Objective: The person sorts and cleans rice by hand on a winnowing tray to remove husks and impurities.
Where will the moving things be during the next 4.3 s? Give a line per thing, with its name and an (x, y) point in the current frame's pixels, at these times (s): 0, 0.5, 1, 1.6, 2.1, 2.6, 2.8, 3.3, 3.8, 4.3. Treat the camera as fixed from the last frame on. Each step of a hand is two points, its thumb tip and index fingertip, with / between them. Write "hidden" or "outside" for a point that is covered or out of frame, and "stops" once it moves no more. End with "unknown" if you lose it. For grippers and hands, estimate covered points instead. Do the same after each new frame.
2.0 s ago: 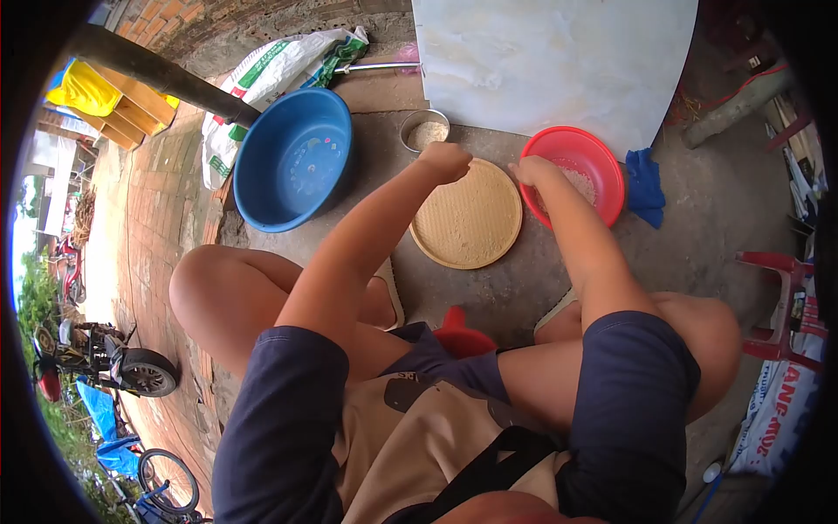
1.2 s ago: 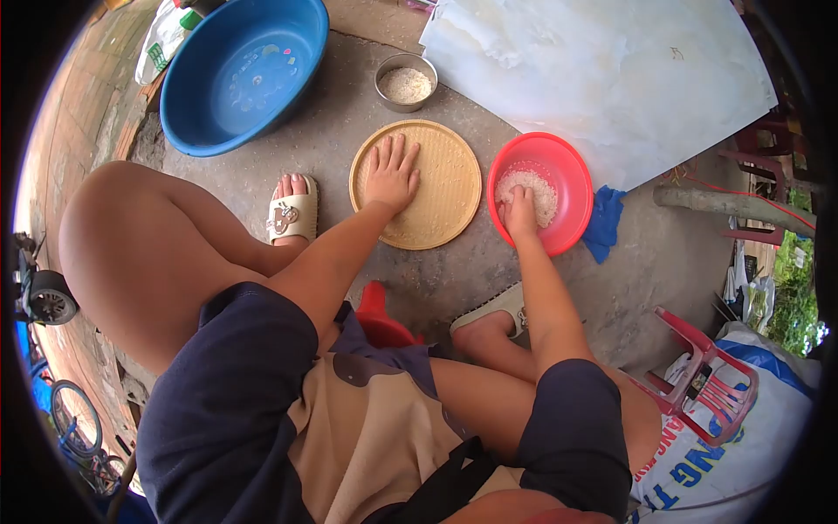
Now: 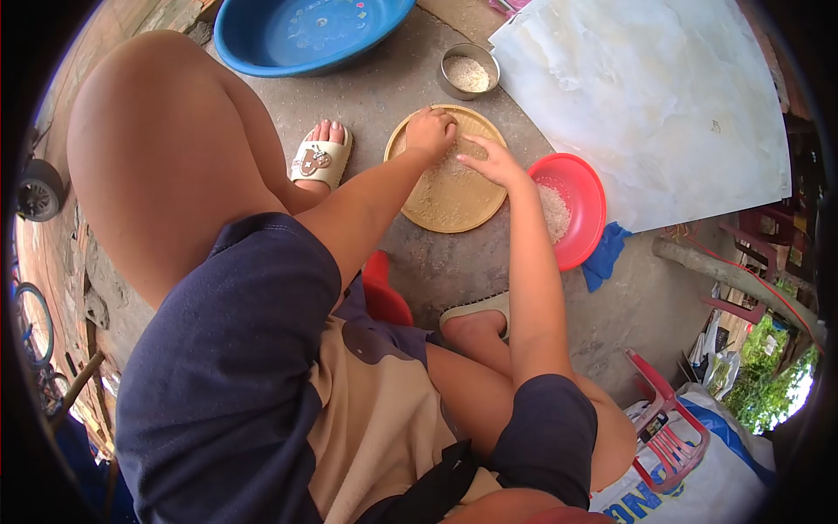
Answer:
round woven winnowing tray: (446, 170) (446, 170) (446, 170) (449, 169) (440, 156) (443, 159) (468, 173) stops
left hand: (450, 126)/(451, 125) (480, 186)/(493, 164) (471, 154)/(482, 132) (416, 113)/(404, 92) (400, 114)/(397, 106) (408, 112)/(406, 105) (433, 127)/(431, 118) (442, 126)/(439, 118) (452, 131)/(465, 114) (500, 192)/(510, 174)
right hand: (466, 149)/(469, 136) (488, 177)/(510, 160) (511, 173)/(528, 159) (507, 187)/(509, 194) (507, 171)/(508, 179) (507, 178)/(506, 185) (526, 192)/(525, 198) (528, 193)/(529, 198) (523, 203)/(527, 205) (524, 202)/(528, 204)

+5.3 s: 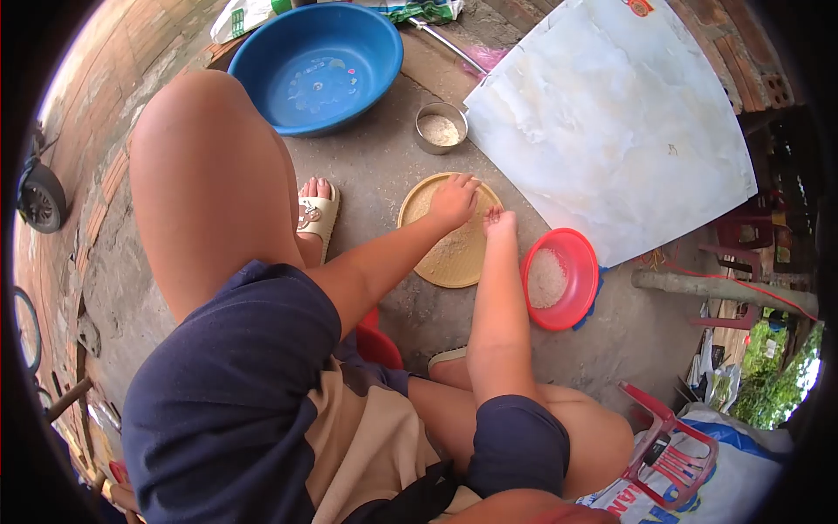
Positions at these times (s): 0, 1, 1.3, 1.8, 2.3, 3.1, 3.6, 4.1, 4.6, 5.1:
left hand: (475, 198)/(479, 185) (453, 212)/(458, 193) (460, 224)/(465, 201) (469, 233)/(471, 231) (505, 235)/(506, 228) (480, 240)/(484, 240) (484, 238)/(489, 220) (467, 242)/(468, 239) (500, 239)/(500, 238) (491, 205)/(504, 215)
right hand: (504, 211)/(497, 204) (472, 171)/(485, 157) (487, 205)/(489, 206) (479, 238)/(472, 244) (509, 235)/(502, 230) (505, 249)/(493, 246) (510, 250)/(495, 249) (502, 249)/(491, 248) (509, 249)/(495, 244) (511, 217)/(500, 217)

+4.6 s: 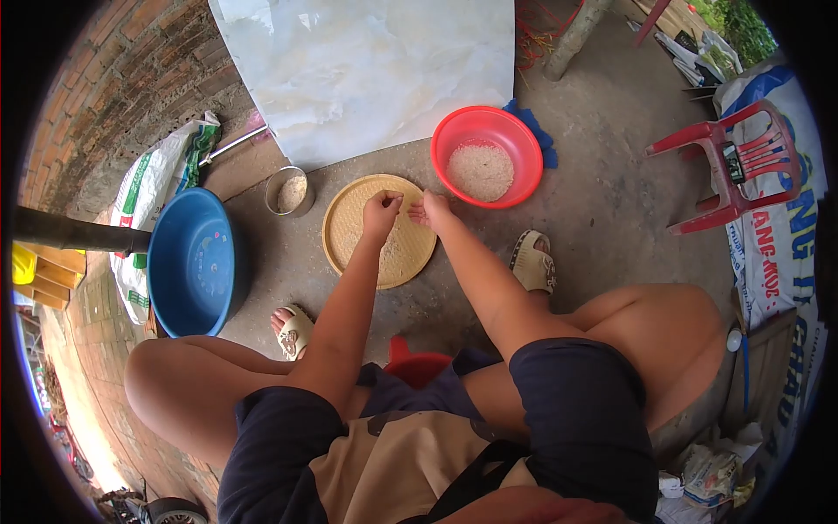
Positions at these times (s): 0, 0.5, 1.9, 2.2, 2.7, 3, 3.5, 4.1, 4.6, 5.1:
left hand: (400, 199)/(401, 197) (372, 187)/(388, 179) (288, 185)/(290, 184) (289, 174)/(294, 168) (332, 195)/(342, 188) (335, 212)/(344, 205) (346, 209)/(359, 204) (344, 208)/(356, 200) (317, 195)/(324, 190) (326, 197)/(335, 209)
right hand: (424, 191)/(412, 202) (379, 182)/(377, 190) (397, 232)/(399, 202) (397, 231)/(399, 202) (391, 242)/(391, 215) (383, 263)/(376, 239) (391, 239)/(387, 237) (376, 211)/(381, 209) (375, 249)/(369, 240) (365, 253)/(366, 240)

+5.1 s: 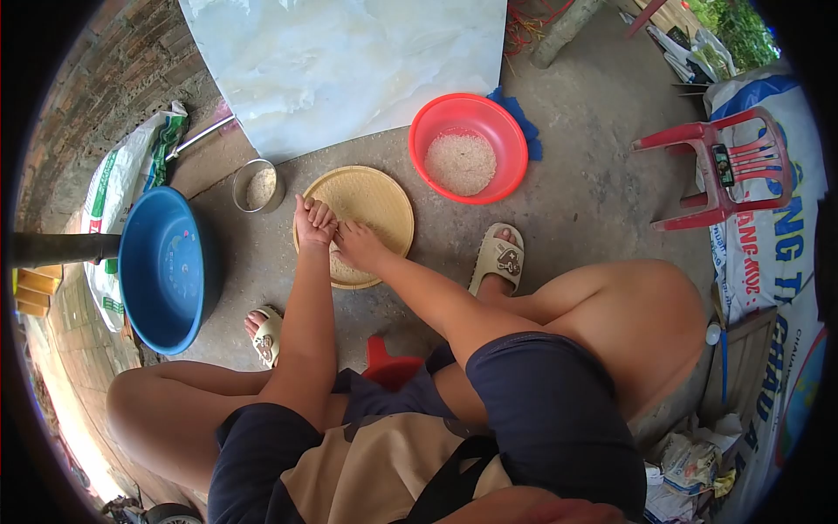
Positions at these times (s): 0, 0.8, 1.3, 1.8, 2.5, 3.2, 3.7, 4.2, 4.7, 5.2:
left hand: (296, 193)/(306, 207) (304, 202)/(309, 225) (324, 205)/(322, 226) (327, 206)/(325, 224) (333, 205)/(337, 198) (331, 197)/(345, 188) (340, 192)/(356, 183) (340, 175)/(357, 171) (377, 174)/(374, 151) (380, 173)/(376, 153)
right hand: (339, 252)/(339, 238) (349, 250)/(354, 240) (355, 241)/(356, 236) (352, 241)/(356, 237) (351, 182)/(362, 193) (350, 178)/(357, 194) (336, 188)/(350, 194) (380, 169)/(360, 181) (382, 169)/(369, 167) (373, 166)/(354, 165)

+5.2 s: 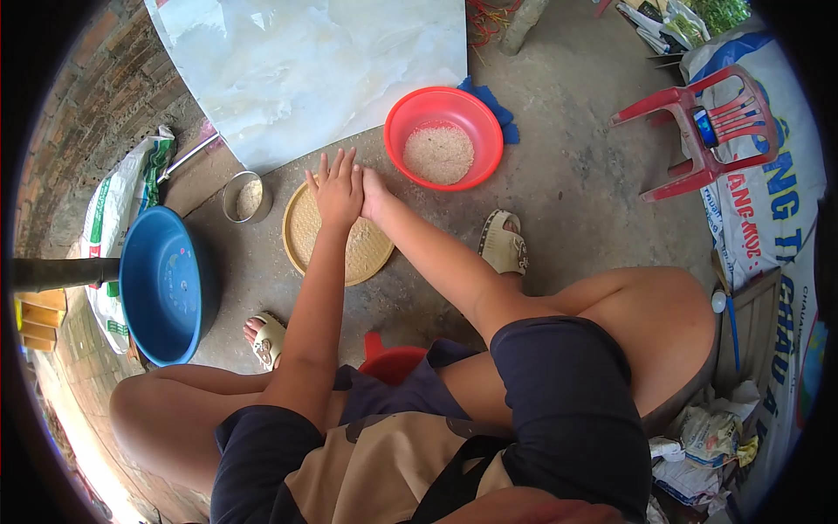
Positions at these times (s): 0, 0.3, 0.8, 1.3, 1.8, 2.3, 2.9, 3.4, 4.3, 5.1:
left hand: (356, 168)/(351, 151) (320, 182)/(309, 170) (372, 175)/(372, 157) (337, 178)/(329, 159) (336, 189)/(329, 170) (360, 226)/(347, 204) (352, 236)/(346, 227) (338, 227)/(337, 224) (315, 194)/(316, 206) (321, 191)/(319, 206)
right hand: (350, 163)/(332, 164) (341, 179)/(316, 194) (372, 156)/(335, 171) (353, 166)/(317, 187) (375, 163)/(370, 176) (367, 161)/(347, 175) (379, 181)/(361, 192) (375, 187)/(359, 200) stops

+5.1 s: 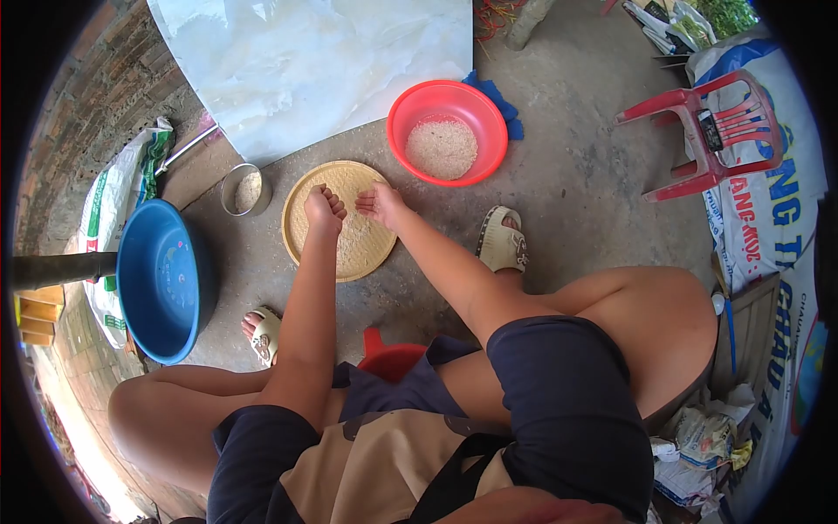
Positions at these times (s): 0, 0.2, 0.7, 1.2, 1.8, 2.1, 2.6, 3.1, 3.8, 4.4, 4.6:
left hand: (322, 184)/(320, 201) (337, 179)/(345, 191) (356, 177)/(356, 174) (370, 221)/(358, 203) (361, 225)/(360, 222) (345, 193)/(347, 191) (330, 188)/(330, 197) (334, 186)/(335, 198) (355, 188)/(348, 179) (354, 227)/(349, 217) (348, 225)/(345, 222)
right hand: (373, 179)/(358, 195) (367, 179)/(350, 195) (371, 181)/(361, 183) (374, 179)/(374, 189) (374, 182)/(372, 193) stops

